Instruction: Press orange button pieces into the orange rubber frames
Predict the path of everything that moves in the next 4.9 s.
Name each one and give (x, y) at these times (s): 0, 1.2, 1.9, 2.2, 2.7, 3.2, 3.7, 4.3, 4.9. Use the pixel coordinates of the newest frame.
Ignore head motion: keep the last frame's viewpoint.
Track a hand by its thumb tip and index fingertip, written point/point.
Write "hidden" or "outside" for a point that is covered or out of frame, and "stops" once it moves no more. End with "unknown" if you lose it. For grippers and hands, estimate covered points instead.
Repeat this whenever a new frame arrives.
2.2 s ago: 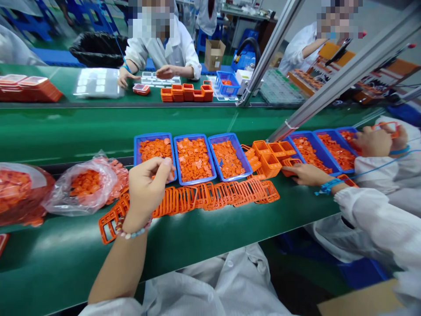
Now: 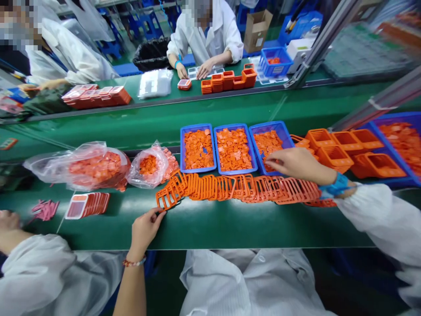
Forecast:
orange rubber frame: (167, 198) (218, 160) (215, 159) (220, 161) (261, 138) (272, 125) (268, 128) (249, 136) (242, 139)
left hand: (164, 212)/(162, 212) (217, 150)/(208, 155) (219, 143)/(214, 151) (221, 145)/(216, 154) (222, 147)/(222, 153) (225, 156)/(226, 152) (227, 154)/(228, 155) (238, 152)/(232, 147) (237, 156)/(243, 153)
right hand: (268, 162)/(268, 163) (245, 159)/(237, 159) (227, 172)/(221, 168) (234, 168)/(231, 158) (255, 144)/(253, 148) (265, 137)/(263, 146) (264, 138)/(261, 145) (247, 145)/(247, 152) (247, 149)/(245, 158)

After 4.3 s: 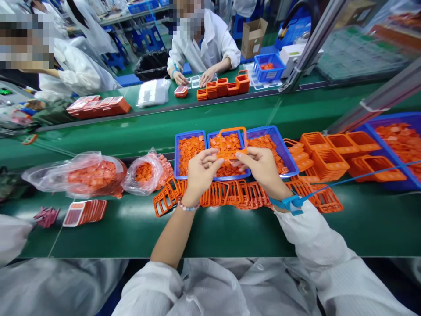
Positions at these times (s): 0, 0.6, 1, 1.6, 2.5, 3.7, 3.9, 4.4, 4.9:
orange rubber frame: (233, 144) (227, 147) (231, 146) (228, 151) (237, 155) (234, 156) (232, 158) (234, 162) (230, 158)
left hand: (225, 159)/(220, 154) (224, 163)/(232, 160) (231, 164)/(232, 157) (230, 163)/(228, 167) (199, 164)/(199, 161) (223, 169)/(226, 166) (223, 170)/(230, 169) (228, 168)/(218, 183) (215, 169)/(217, 188)
right hand: (233, 153)/(235, 159) (231, 157)/(233, 165) (234, 156)/(237, 166) (234, 158)/(233, 173) (231, 169)/(235, 164) (232, 160)/(231, 161) (230, 164)/(230, 166) (230, 167)/(234, 175) (243, 164)/(231, 154)

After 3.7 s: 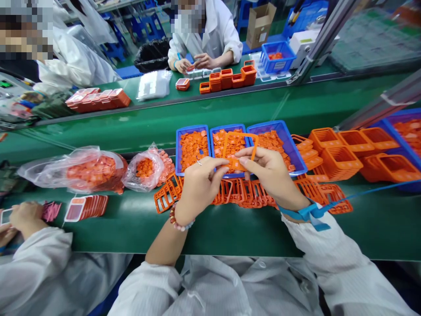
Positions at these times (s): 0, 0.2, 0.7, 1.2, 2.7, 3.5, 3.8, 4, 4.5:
orange rubber frame: (239, 153) (237, 155) (239, 159) (235, 155) (232, 229) stops
orange rubber frame: (164, 200) (164, 200) (164, 200) (164, 200) (163, 201) (146, 199) (146, 189) (164, 178) (213, 172)
left hand: (227, 167)/(230, 164) (228, 168)/(234, 167) (233, 167)/(221, 182) (220, 168)/(222, 189) (164, 212)/(155, 194) (140, 205)/(142, 204) (132, 188)/(137, 188) (151, 169)/(157, 171) (208, 150)/(209, 163)
right hand: (237, 158)/(236, 159) (235, 162)/(235, 165) (236, 166)/(239, 174) (251, 163)/(236, 151) (257, 200)/(252, 198) (269, 158)/(268, 158) unknown

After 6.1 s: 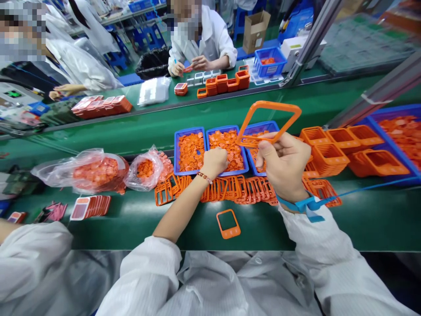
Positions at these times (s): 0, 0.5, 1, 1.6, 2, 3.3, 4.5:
orange rubber frame: (266, 126) (247, 129) (227, 141) (228, 146) (238, 146) (235, 148) (239, 161)
left hand: (227, 160)/(224, 159) (222, 150)/(224, 153) (221, 159)/(228, 157) (231, 155)/(221, 144) (211, 151)/(218, 156) (228, 162)/(225, 161) (229, 180)/(234, 183)
right hand: (258, 140)/(258, 142) (244, 139)/(243, 144) (228, 151)/(230, 157) (226, 157)/(229, 164) (233, 157)/(238, 156) (232, 162)/(237, 164) (255, 168)/(235, 180)

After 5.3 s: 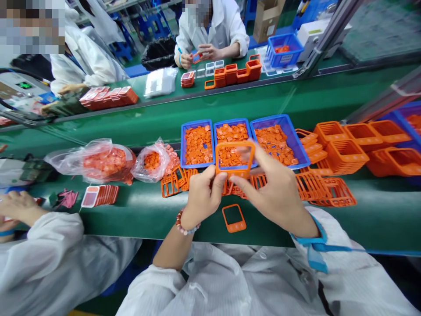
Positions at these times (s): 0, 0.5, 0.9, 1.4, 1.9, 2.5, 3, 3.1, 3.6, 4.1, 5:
orange rubber frame: (235, 160) (229, 220) (231, 220) (228, 224) stops
orange rubber frame: (170, 186) (168, 186) (168, 187) (170, 177) (222, 163) (209, 163) (213, 165) (213, 165) (218, 162) (246, 142) (282, 125)
left hand: (227, 173)/(220, 189) (176, 194)/(172, 189) (162, 196)/(162, 196) (160, 174)/(160, 180) (231, 171)/(214, 161) (218, 165)/(222, 159) (221, 164)/(220, 158) (221, 164)/(220, 159) (221, 159)/(223, 149) (234, 135)/(235, 126) (236, 146)/(232, 151)
right hand: (233, 176)/(232, 157) (235, 225)/(225, 220) (235, 229)/(228, 223) (239, 207)/(233, 201) (269, 146)/(269, 145) (231, 176)/(226, 177) (229, 183)/(226, 180) (235, 181)/(227, 181) (229, 183)/(231, 152) (245, 151)/(240, 155) (269, 134)/(257, 148)

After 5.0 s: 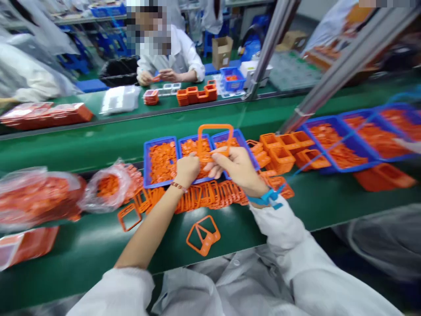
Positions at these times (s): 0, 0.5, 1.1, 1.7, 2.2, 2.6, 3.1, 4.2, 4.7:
orange rubber frame: (215, 146) (211, 141) (209, 145) (192, 160) (191, 163) (199, 157) (195, 161) (200, 154) (203, 155)
left hand: (200, 161)/(198, 165) (198, 161)/(197, 165) (191, 163)/(190, 157) (197, 170)/(193, 169) (198, 170)/(180, 148) (166, 158)/(170, 151) (172, 171)/(173, 169) (190, 172)/(197, 168) (197, 170)/(199, 168)
right hand: (210, 153)/(208, 164) (209, 151)/(208, 163) (206, 148)/(206, 149) (196, 161)/(190, 174) (191, 168)/(188, 178) (190, 169)/(192, 168) (188, 173)/(192, 172) (198, 161)/(198, 168) (199, 161)/(199, 169)

